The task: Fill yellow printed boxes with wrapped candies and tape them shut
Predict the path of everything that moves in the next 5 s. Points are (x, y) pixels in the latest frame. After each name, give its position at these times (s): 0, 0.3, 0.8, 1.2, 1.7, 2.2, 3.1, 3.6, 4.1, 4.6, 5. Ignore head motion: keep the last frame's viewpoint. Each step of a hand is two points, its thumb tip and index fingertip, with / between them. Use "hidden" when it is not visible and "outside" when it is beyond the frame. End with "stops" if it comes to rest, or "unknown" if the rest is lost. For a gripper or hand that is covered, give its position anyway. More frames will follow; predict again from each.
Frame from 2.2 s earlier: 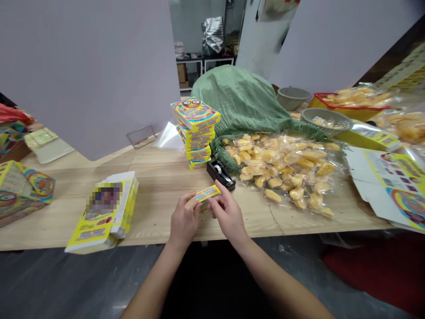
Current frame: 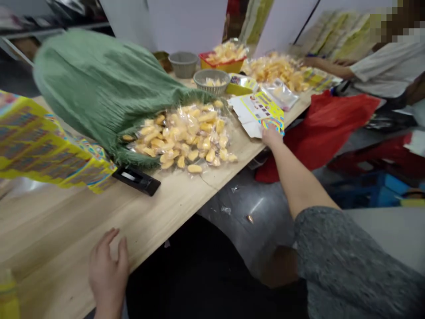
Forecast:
large printed carton with white flaps: (259, 113) (239, 127) (143, 190) (137, 233) (137, 263) (129, 275) (99, 265) (107, 256) (109, 251) (109, 258) (105, 254)
left hand: (125, 240)/(118, 230) (136, 225)/(133, 216) unknown

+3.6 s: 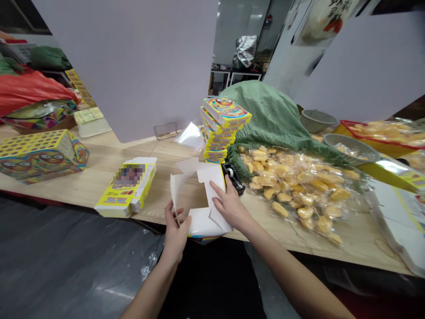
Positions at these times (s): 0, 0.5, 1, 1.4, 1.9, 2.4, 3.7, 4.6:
large printed carton with white flaps: (202, 203) (208, 200) (203, 204) (204, 200) (210, 202) (210, 207) (210, 194) (204, 199)
left hand: (189, 214)/(175, 203) (193, 213)/(178, 195) (190, 212)/(175, 197) (192, 212)/(181, 193) (202, 203)/(195, 188) (203, 195)/(191, 190) (205, 190)/(191, 171) (209, 227)/(187, 190)
right hand: (215, 198)/(210, 183) (212, 170)/(207, 154) (208, 184)/(198, 178) (208, 190)/(204, 177) (216, 192)/(211, 179) (212, 194)/(206, 183) (224, 188)/(226, 169) (219, 201)/(220, 183)

